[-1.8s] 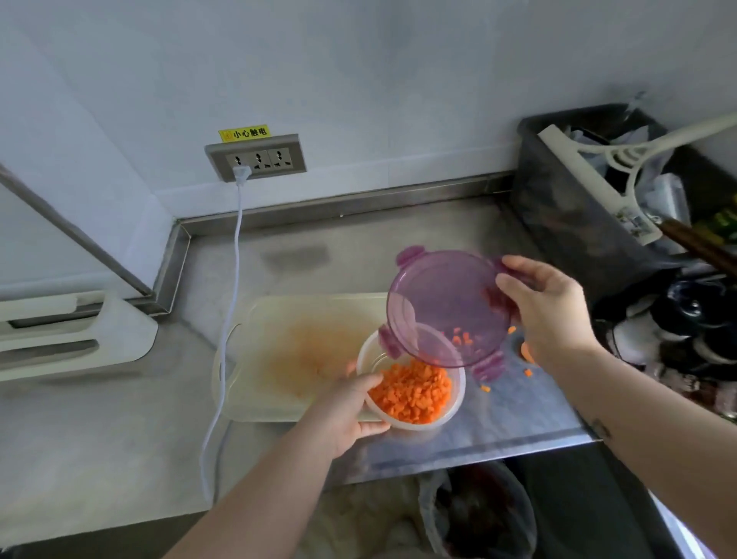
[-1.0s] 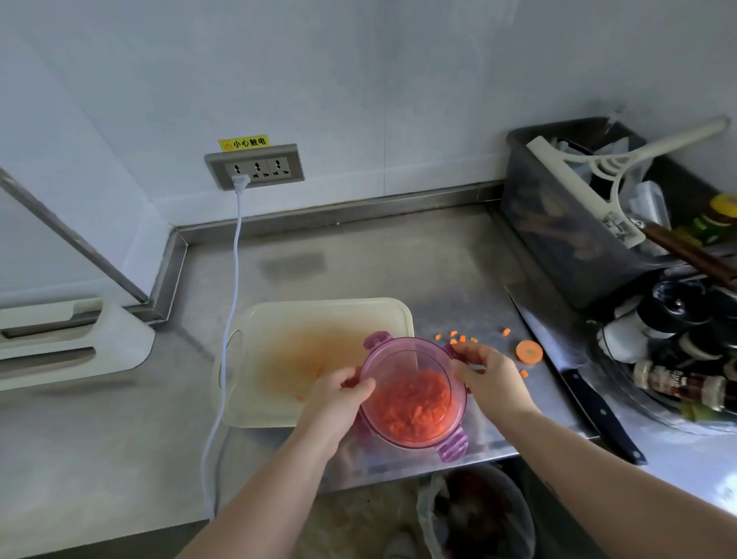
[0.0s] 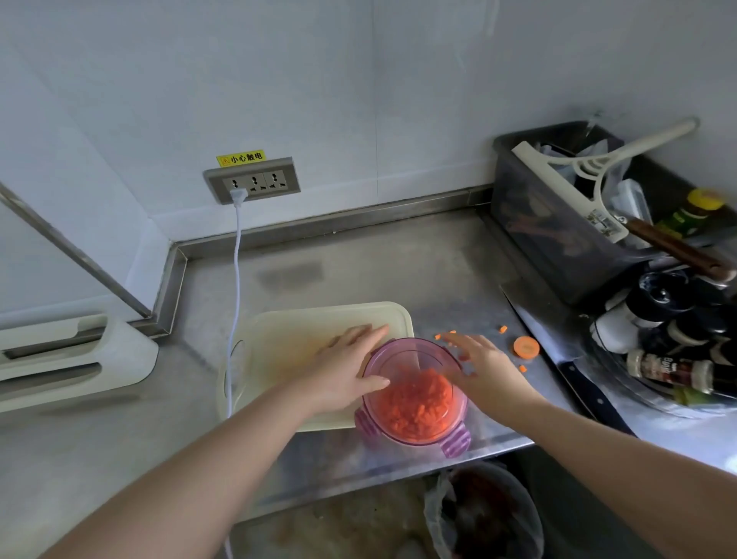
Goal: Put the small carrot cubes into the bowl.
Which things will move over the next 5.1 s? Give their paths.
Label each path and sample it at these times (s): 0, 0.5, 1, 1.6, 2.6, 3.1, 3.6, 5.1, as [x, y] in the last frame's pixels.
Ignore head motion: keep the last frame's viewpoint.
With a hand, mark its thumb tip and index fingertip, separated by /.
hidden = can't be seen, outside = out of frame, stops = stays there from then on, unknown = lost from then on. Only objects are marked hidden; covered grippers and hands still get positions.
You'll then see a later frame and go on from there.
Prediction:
purple translucent lid: [413, 391] [414, 391] [412, 390] [423, 290] [434, 260] stops
clear bowl of diced carrots: [413, 400] [414, 402] [412, 400] [423, 305] [434, 279] stops
bunch of small carrot scraps: [449, 337] [449, 337] [449, 337] [449, 337] [449, 337] [449, 337] [445, 330] [477, 333]
left hand: [390, 382]/[390, 320] [369, 410]/[415, 376] [376, 440]/[401, 359] [382, 305]/[390, 287] [311, 373]/[298, 356] [408, 378]/[402, 346] [416, 424]/[382, 384] [485, 376]/[478, 346]
right hand: [434, 370]/[435, 332] [441, 442]/[402, 360] [440, 439]/[424, 341] [464, 302]/[451, 296] [405, 412]/[388, 380] [426, 371]/[407, 375] [443, 363]/[402, 348] [503, 373]/[482, 350]

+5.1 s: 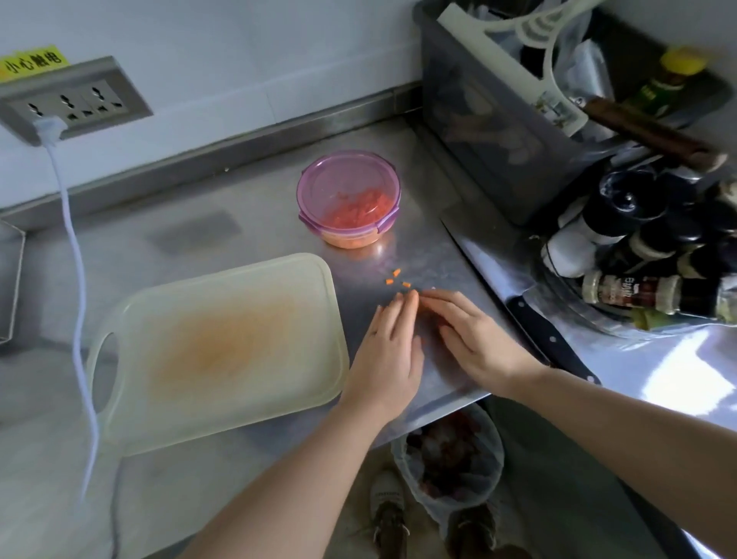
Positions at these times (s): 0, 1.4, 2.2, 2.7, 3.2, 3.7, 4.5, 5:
black-handled kitchen knife: [514, 300] [514, 300] [514, 300] [514, 300] [514, 300] [514, 300] [514, 300] [494, 271]
round carrot end: hidden [455, 383] [452, 384] [473, 407] [483, 425] [492, 441] hidden hidden
bunch of small carrot scraps: [402, 285] hidden [456, 351] [474, 389] [493, 430] [486, 422] hidden hidden
left hand: [419, 334]/[412, 295] [431, 336]/[426, 301] [449, 326]/[473, 334] [480, 341]/[494, 365] [498, 389]/[526, 411] [444, 363]/[473, 385] [465, 374]/[475, 382] [309, 379]/[300, 343]
right hand: [442, 325]/[417, 299] [469, 336]/[449, 313] [458, 415]/[431, 436] [457, 415]/[433, 437] [455, 397]/[449, 427] [477, 415]/[461, 428] [494, 433]/[475, 442] [489, 317]/[491, 305]

